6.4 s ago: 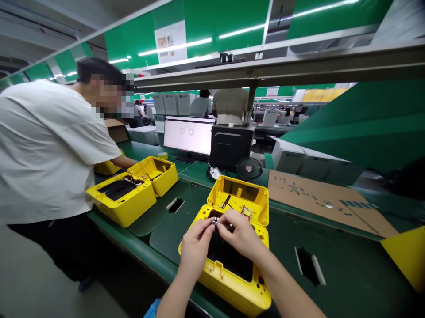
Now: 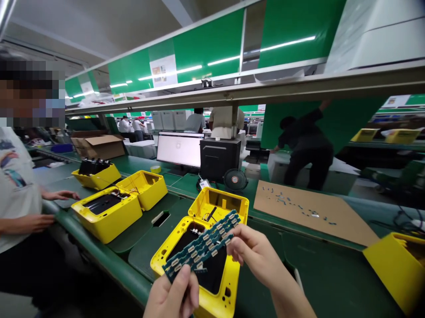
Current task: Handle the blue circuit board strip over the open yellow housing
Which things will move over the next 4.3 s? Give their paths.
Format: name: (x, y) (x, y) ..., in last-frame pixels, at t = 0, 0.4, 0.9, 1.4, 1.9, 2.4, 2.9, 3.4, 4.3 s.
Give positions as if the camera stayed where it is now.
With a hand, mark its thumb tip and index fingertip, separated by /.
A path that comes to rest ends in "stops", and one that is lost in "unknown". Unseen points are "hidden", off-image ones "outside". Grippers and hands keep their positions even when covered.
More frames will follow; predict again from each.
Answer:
blue circuit board strip: (202, 246) (208, 259) (202, 260) (204, 265) (189, 244) (191, 246) (201, 246) (197, 245) (203, 248)
left hand: (189, 263)/(194, 305) (200, 276)/(202, 296) (193, 277)/(191, 302) (187, 276)/outside (177, 260)/(175, 298) (186, 256)/(184, 285) (185, 260)/(182, 299) (186, 254)/(191, 274) (187, 256)/(186, 279)
right hand: (232, 238)/(230, 247) (231, 251)/(230, 261) unknown

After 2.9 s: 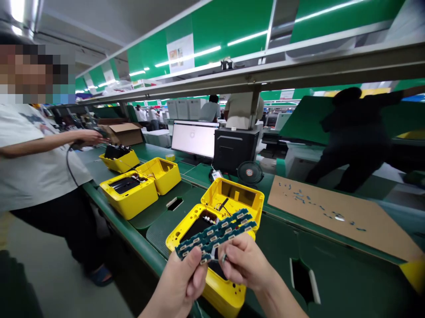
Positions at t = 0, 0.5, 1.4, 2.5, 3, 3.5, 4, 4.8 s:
blue circuit board strip: (216, 235) (211, 233) (218, 237) (218, 241) (221, 242) (218, 244) (213, 237) (205, 226)
left hand: (200, 246)/(196, 281) (200, 240)/(204, 260) (202, 243)/(200, 263) (197, 249)/(199, 279) (193, 245)/(195, 262) unknown
right hand: (228, 248)/(224, 263) (215, 241)/(209, 257) (209, 248)/(213, 266) (210, 254)/(216, 272) (208, 262)/(214, 274) (204, 265)/(211, 274) unknown

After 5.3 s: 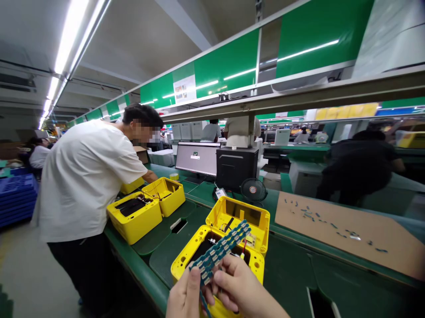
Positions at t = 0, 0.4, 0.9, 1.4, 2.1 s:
blue circuit board strip: (219, 251) (224, 252) (230, 256) (236, 262) (236, 254)
right hand: (215, 272)/(214, 276) (215, 272)/(212, 282) (211, 274)/(210, 285) (206, 280)/(212, 288) (211, 281)/(217, 294)

